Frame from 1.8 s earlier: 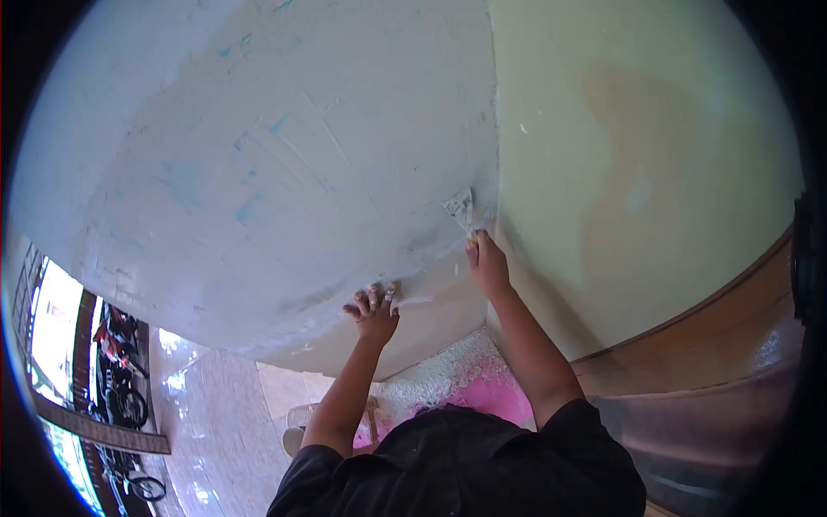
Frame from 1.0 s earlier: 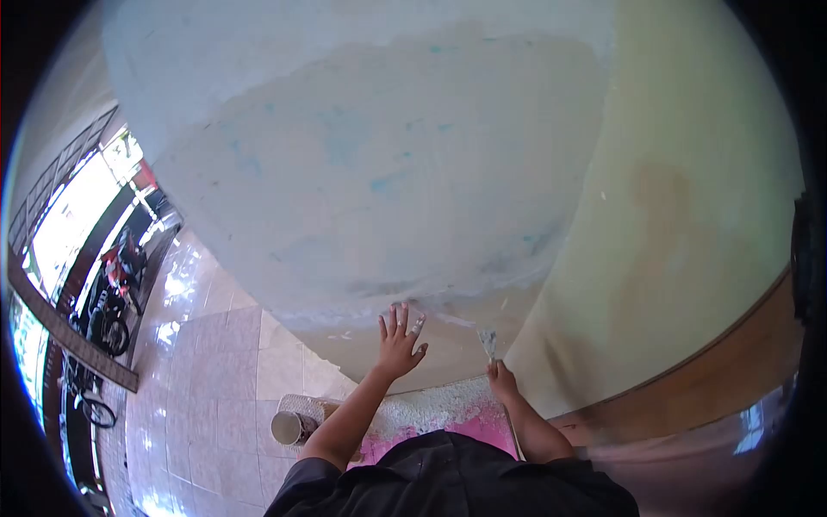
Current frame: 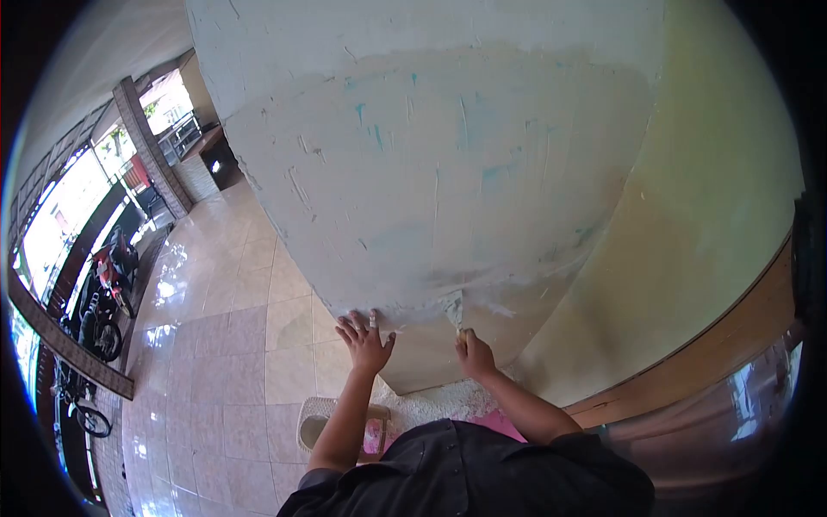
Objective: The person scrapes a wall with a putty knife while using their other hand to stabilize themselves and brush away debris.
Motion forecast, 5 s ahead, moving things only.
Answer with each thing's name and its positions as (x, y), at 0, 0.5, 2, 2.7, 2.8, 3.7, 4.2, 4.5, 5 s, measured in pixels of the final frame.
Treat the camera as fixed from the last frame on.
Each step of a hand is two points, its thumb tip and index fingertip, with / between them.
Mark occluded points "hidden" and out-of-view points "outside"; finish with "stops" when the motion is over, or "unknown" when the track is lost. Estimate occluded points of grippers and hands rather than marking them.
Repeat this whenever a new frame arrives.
putty knife with yellow handle: (456, 319) (442, 332) (453, 334) (446, 302) (444, 249) (432, 310) (438, 266) (442, 227) (450, 250)
right hand: (455, 341)/(464, 335) (442, 352)/(452, 348) (450, 351)/(454, 353) (445, 330)/(452, 330) (440, 285)/(447, 285) (438, 338)/(441, 329) (459, 298)/(457, 291) (454, 256)/(464, 243) (447, 277)/(460, 268)

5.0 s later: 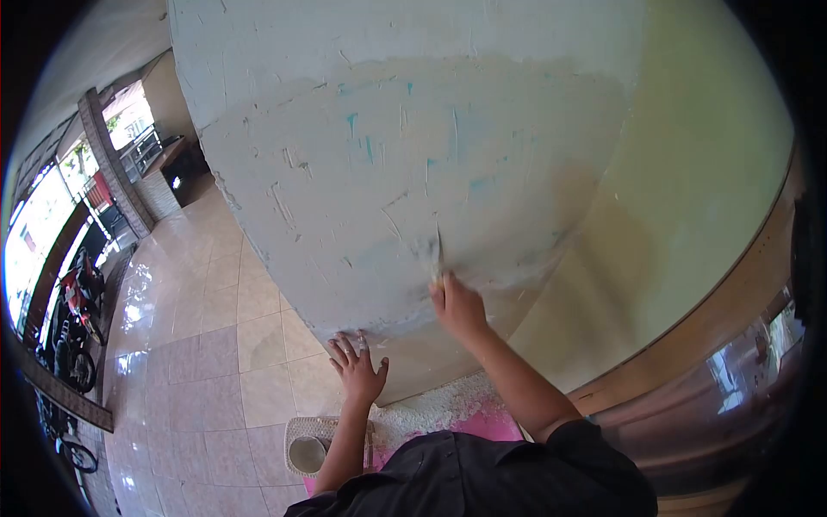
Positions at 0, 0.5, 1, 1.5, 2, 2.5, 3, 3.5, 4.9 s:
putty knife with yellow handle: (434, 262) (438, 267) (426, 238) (432, 336) (455, 334) (441, 333) (435, 319) (440, 350) (452, 313)
left hand: (385, 361)/(359, 334) (382, 363)/(358, 335) (384, 365)/(359, 336) (390, 370)/(367, 343) (401, 368)/(376, 343) (401, 368)/(375, 346) (402, 366)/(374, 342) (402, 367)/(373, 343) (473, 333)/(467, 321)
right hand: (433, 290)/(444, 280) (429, 295)/(442, 285) (419, 277)/(433, 270) (437, 366)/(448, 355) (464, 352)/(454, 355) (437, 348)/(446, 344) (434, 339)/(443, 337) (452, 364)/(459, 358) (480, 325)/(475, 338)

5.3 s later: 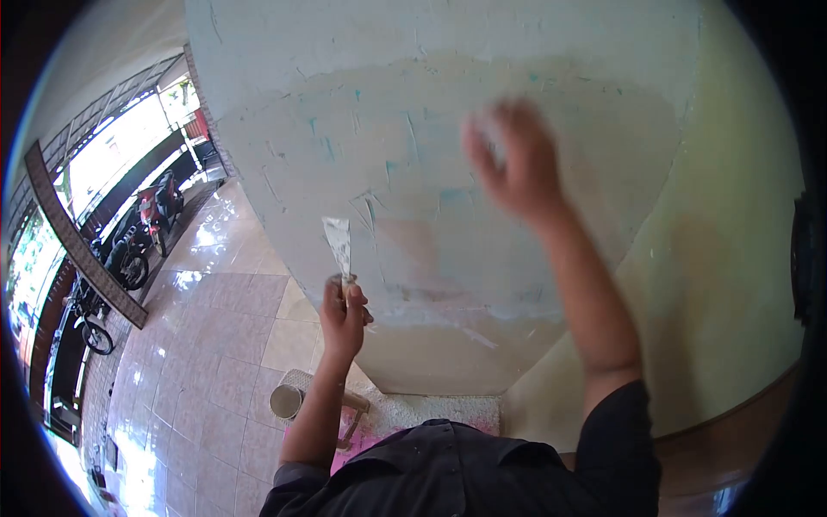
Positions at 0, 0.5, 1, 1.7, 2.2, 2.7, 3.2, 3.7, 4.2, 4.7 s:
putty knife with yellow handle: (342, 256) (361, 210) (346, 274) (321, 304) (340, 321) (314, 248) (333, 296) (369, 341) (356, 306) (338, 336)
left hand: (355, 285)/(355, 280) (357, 243)/(357, 244) (355, 298)/(362, 295) (327, 322)/(337, 323) (340, 338)/(349, 344) (314, 271)/(324, 281) (333, 313)/(344, 315) (368, 359)/(374, 365) (355, 324)/(359, 331) (334, 353)/(353, 365)
right hand: (470, 133)/(476, 126) outside outside outside unknown

